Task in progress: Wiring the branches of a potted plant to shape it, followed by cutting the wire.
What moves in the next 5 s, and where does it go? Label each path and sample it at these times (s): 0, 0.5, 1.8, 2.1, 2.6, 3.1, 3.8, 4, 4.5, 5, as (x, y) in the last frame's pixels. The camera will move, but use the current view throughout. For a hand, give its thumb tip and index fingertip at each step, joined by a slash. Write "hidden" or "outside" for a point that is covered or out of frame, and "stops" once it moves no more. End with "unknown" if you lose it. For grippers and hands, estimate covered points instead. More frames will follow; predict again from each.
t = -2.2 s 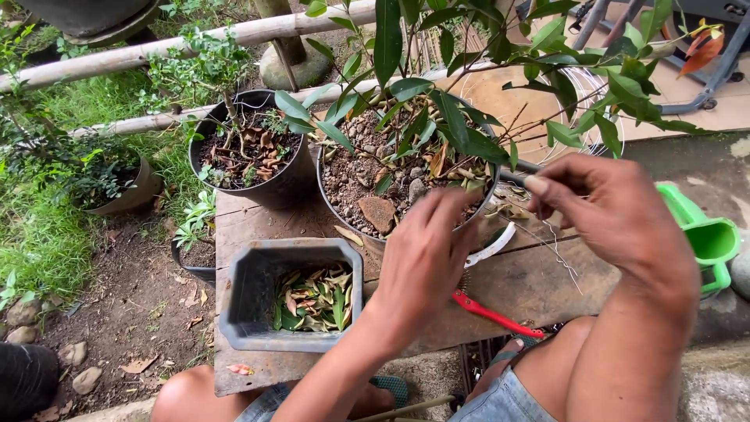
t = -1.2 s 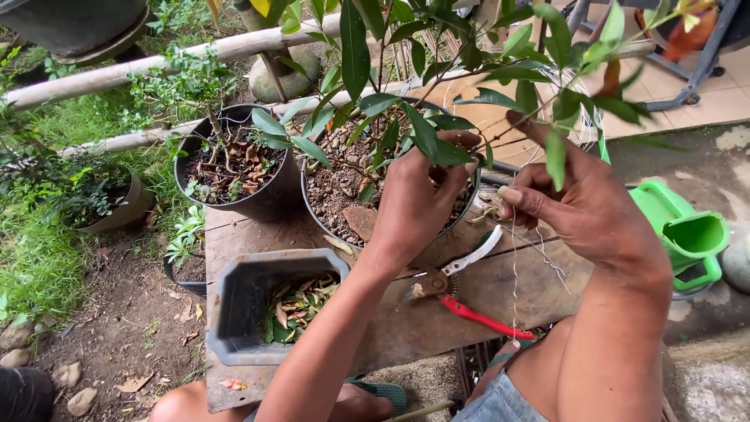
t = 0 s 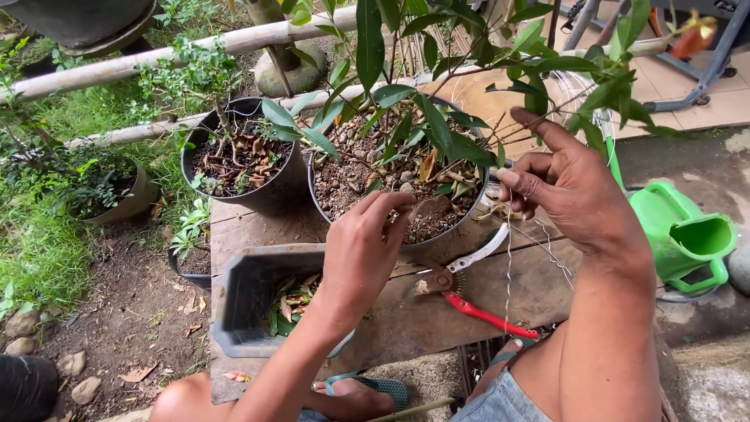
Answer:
short piece of silver wire: (510, 256) (484, 262) (482, 264) (483, 263) (486, 263) (495, 263) (476, 266) (475, 260) (440, 211) (443, 178)
left hand: (413, 212)/(410, 200) (420, 197)/(417, 177) (417, 201)/(412, 201) (408, 187)/(401, 187) (418, 206)/(411, 208) (418, 188)/(409, 186) (470, 299)/(463, 301) (446, 289)/(441, 295) (418, 248)/(387, 262) (424, 191)/(407, 192)
right hand: (503, 174)/(507, 114) (461, 199)/(454, 166) (458, 199)/(447, 168) (461, 195)/(451, 166) (460, 194)/(457, 167) (471, 193)/(462, 168) (497, 234)/(501, 232) (521, 238)/(521, 238) (505, 253)/(492, 227) (475, 334)/(466, 264)

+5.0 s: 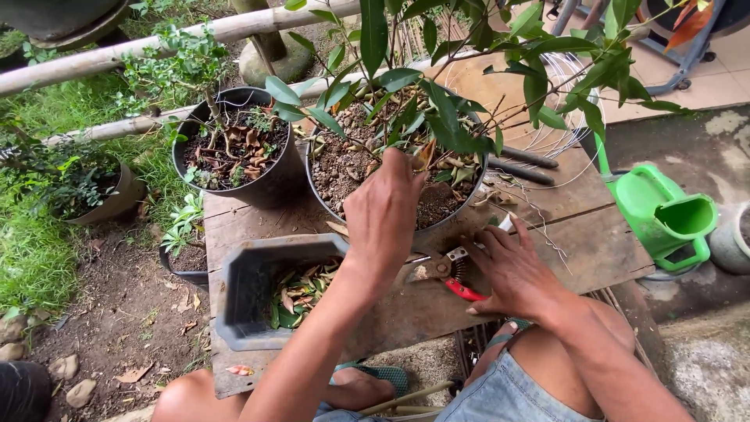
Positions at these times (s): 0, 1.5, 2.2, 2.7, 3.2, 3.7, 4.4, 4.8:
short piece of silver wire: (443, 162) hidden hidden hidden (335, 236) (306, 228) (457, 250) (534, 246)
red and white pruning shears: (459, 270) (490, 186) (489, 189) (501, 200) (509, 274) (473, 262) (479, 257) (475, 255)
left hand: (423, 175)/(407, 177) (423, 171)/(394, 177) (421, 173)/(392, 179) (418, 173)/(389, 181) (352, 255)/(314, 268) (312, 271)/(274, 274) (407, 286)/(399, 309) (477, 273)/(466, 280)
right hand: (474, 316)/(464, 248) (506, 159)/(513, 194) (506, 161)/(512, 198) (532, 176)/(510, 224) (527, 313)/(511, 251) (488, 295)/(483, 242) (487, 295)/(482, 236) (482, 263)/(478, 252)

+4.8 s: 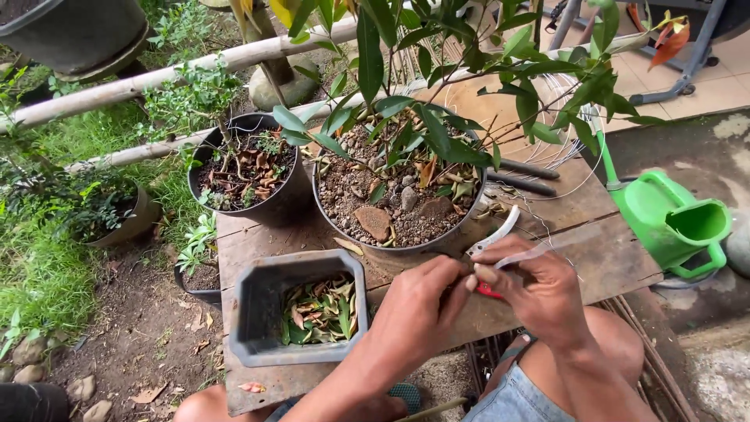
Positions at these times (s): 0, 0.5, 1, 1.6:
short piece of silver wire: (527, 253) (496, 176) (492, 172) (485, 153)
left hand: (473, 281)/(463, 288) (435, 186)/(433, 173) (425, 189)/(428, 178) (394, 205)/(421, 162)
right hand: (480, 271)/(475, 260) (546, 172)/(542, 176) (508, 162)/(504, 167) (496, 146)/(495, 142)

